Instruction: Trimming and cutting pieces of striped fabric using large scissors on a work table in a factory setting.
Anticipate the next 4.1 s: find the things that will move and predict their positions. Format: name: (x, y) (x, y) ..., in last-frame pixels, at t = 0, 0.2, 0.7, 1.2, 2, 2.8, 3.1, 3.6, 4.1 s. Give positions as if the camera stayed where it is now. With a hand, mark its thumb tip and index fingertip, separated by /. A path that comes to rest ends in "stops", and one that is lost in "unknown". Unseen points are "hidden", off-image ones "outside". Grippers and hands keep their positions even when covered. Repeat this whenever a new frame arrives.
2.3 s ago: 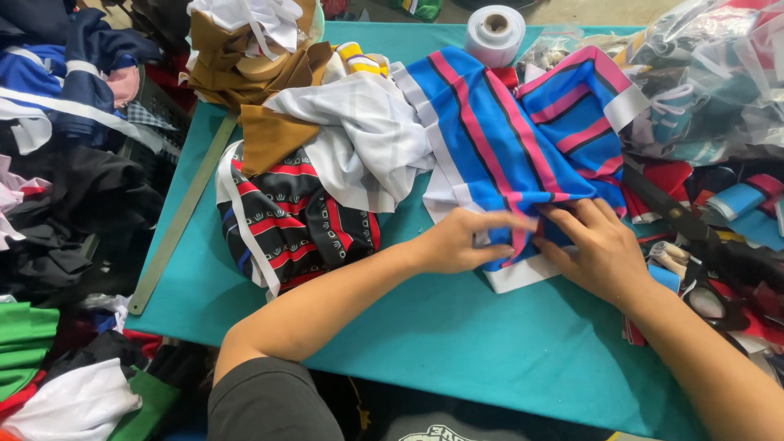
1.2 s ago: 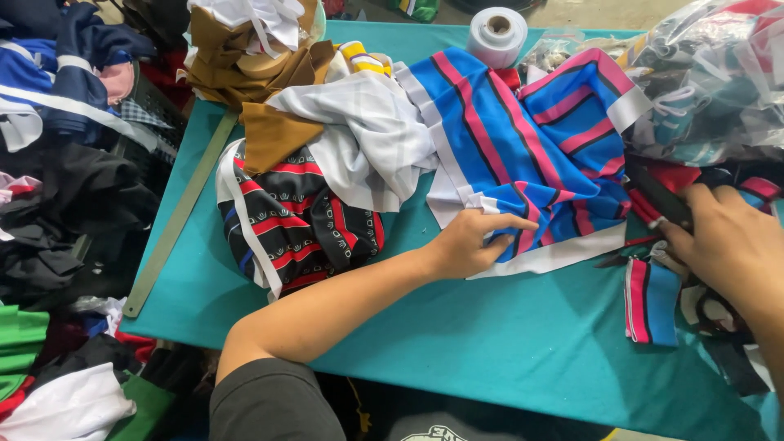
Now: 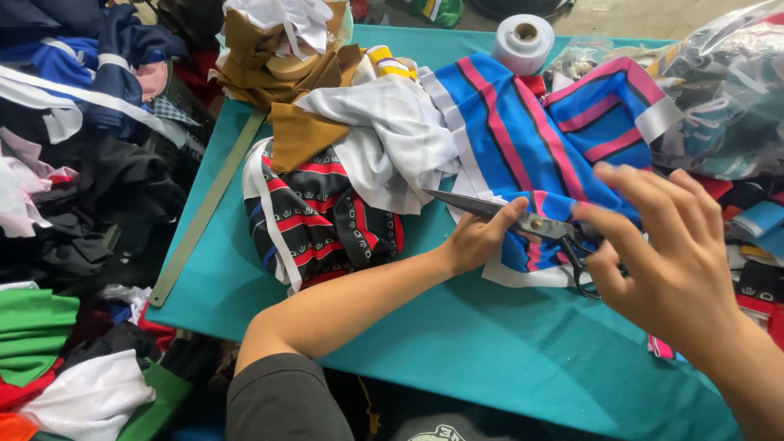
large black scissors: (539, 227) (544, 228) (534, 223) (537, 228) (617, 183) (626, 181) (631, 183) (641, 180) (666, 179)
blue and pink striped fabric with white border: (545, 153) (554, 156) (549, 154) (547, 162) (556, 166) (567, 191) (565, 198) (572, 197) (569, 184)
left hand: (525, 203)/(542, 238) (526, 204)/(541, 238) (519, 203)/(504, 233) (520, 213)/(543, 242) (532, 266)/(554, 196) (542, 116)/(537, 110) (535, 159)/(509, 114) (560, 118)/(557, 103) (548, 87)/(545, 39)
right hand: (612, 246)/(593, 217) (625, 284)/(610, 257) (591, 278)/(578, 234) (577, 277)/(576, 229) (615, 226)/(651, 200) (609, 221)/(645, 203) (610, 222)/(647, 202) (613, 223)/(653, 201) (626, 220)/(667, 195)

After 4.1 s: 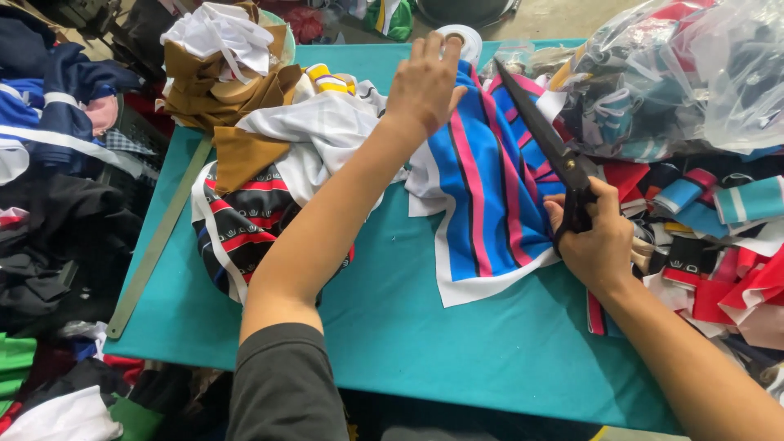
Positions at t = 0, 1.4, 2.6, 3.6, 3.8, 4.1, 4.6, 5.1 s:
large black scissors: (567, 164) (571, 181) (532, 174) (518, 181) (540, 169) (571, 162) (576, 160) (580, 161)
blue and pink striped fabric with white border: (496, 178) (484, 166) (480, 158) stops
left hand: (469, 89)/(456, 46) (467, 203)/(467, 165) (453, 202)/(467, 158) (471, 229)/(469, 185) (477, 249)/(491, 231) (480, 242)/(484, 194) (467, 221)/(487, 192) (473, 229)/(488, 228)
right hand: (548, 206)/(579, 178) (543, 212)/(576, 189) (528, 229)/(555, 193) (532, 230)/(552, 195) (532, 222)/(559, 188) (541, 213)/(575, 181) stops

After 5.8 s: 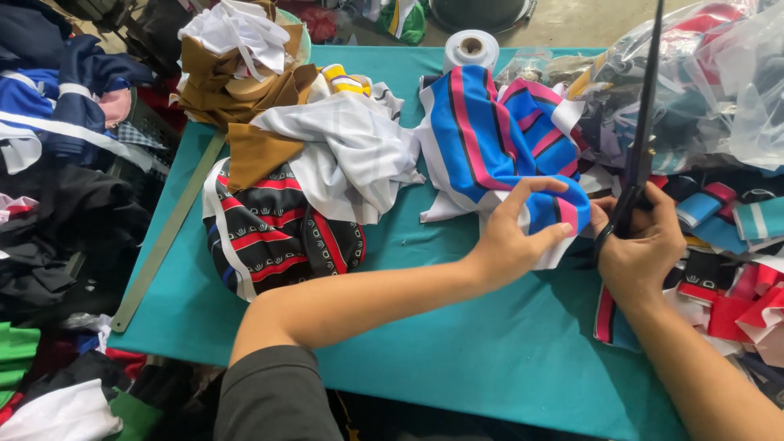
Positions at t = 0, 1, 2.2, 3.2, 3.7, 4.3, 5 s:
large black scissors: (638, 157) (640, 158) (599, 160) (597, 157) (585, 184) (581, 170) (555, 205)
left hand: (570, 226)/(566, 195) (554, 217)/(568, 211) (506, 208)/(521, 205) (509, 232)/(542, 230) (505, 203)/(529, 198) (513, 211)/(527, 187) (496, 190)/(514, 171)
right hand: (590, 206)/(632, 182) (589, 204)/(627, 182) (567, 216)/(599, 181) (569, 217)/(599, 180) (554, 251)/(567, 233) (544, 230)/(565, 201) (585, 279)/(544, 239)

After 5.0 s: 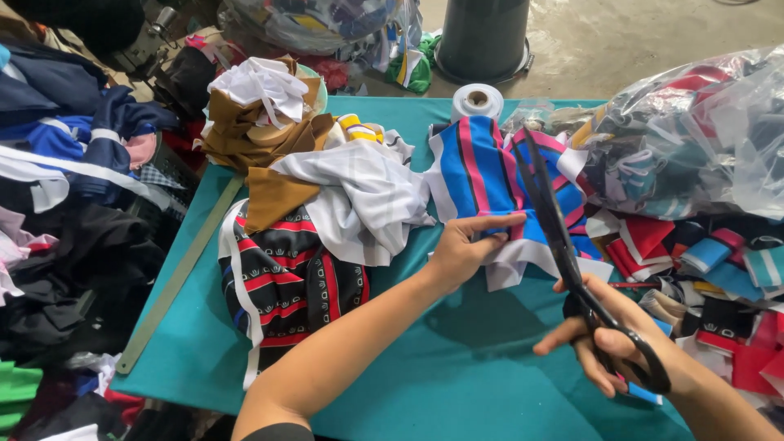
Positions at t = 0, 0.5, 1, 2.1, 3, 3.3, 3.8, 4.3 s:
large black scissors: (565, 255) (578, 317) (581, 191) (628, 214) (553, 177) (562, 174) (594, 176) (614, 177)
blue and pink striped fabric with white border: (508, 194) (512, 196) (506, 198) (535, 229) (472, 203) (467, 202) (470, 207) (475, 207)
left hand: (504, 236)/(521, 219) (495, 215)/(499, 190) (530, 268)/(543, 239) (482, 172)/(482, 158) (509, 286)/(512, 309) (503, 262)/(493, 247) (482, 256)/(472, 225) (475, 252)/(423, 204)
right hand: (599, 331)/(555, 287) (615, 386)/(572, 328) (544, 243)/(568, 199) (579, 278)/(616, 227) (498, 225)/(537, 187) (497, 228)/(543, 188) (522, 225)/(577, 190) (543, 216)/(600, 185)

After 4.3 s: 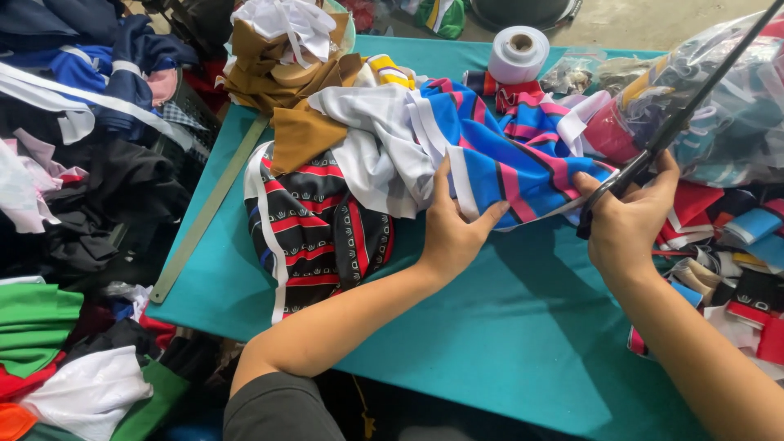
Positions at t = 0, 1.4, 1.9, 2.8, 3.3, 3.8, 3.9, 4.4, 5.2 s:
large black scissors: (668, 132) (631, 191) (610, 207) (589, 260) (556, 251) (543, 245) (539, 242) (533, 230) (534, 240)
blue and pink striped fabric with white border: (508, 159) (507, 154) (506, 151) (501, 137) stops
left hand: (506, 206)/(454, 154) (523, 201)/(552, 206) (523, 187)/(549, 180) (499, 138)/(490, 95) (484, 132)/(475, 90) (493, 137)/(488, 100) (493, 137)/(488, 100) (507, 155)/(495, 99) (506, 149)/(504, 106)
right hand: (581, 173)/(649, 142) (626, 260)/(614, 207) (644, 271)/(591, 216) (646, 322)/(595, 271) (601, 307)/(547, 259) (575, 306)/(534, 256) (564, 301)/(530, 252) (541, 290)/(523, 244) (526, 300)/(519, 265)

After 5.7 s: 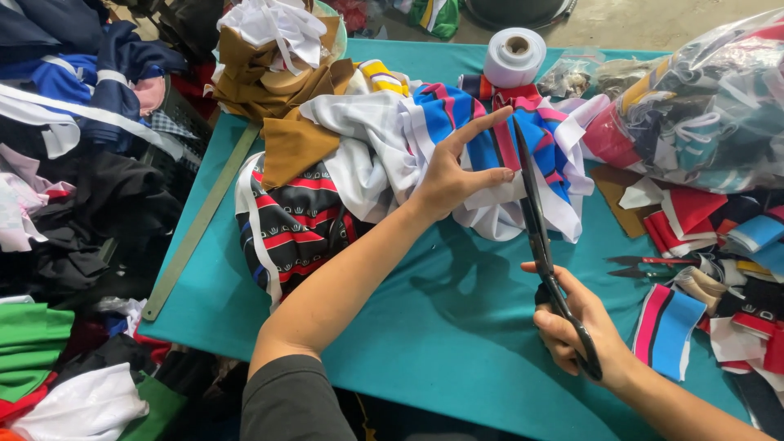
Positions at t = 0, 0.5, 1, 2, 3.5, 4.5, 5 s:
large black scissors: (540, 249) (540, 252) (538, 250) (542, 249) (545, 249) (543, 251) (597, 272)
left hand: (515, 175)/(508, 112) (516, 177)/(510, 113) (513, 166)/(511, 113) (518, 168)/(511, 109) (524, 181)/(497, 112) (514, 170)/(491, 110) (455, 128)/(467, 109)
right hand: (536, 314)/(523, 267) (528, 312)/(523, 278) (529, 318)/(522, 276) (529, 318)/(524, 278) (533, 321)/(528, 276) (528, 317)/(524, 277) (620, 352)/(630, 280)

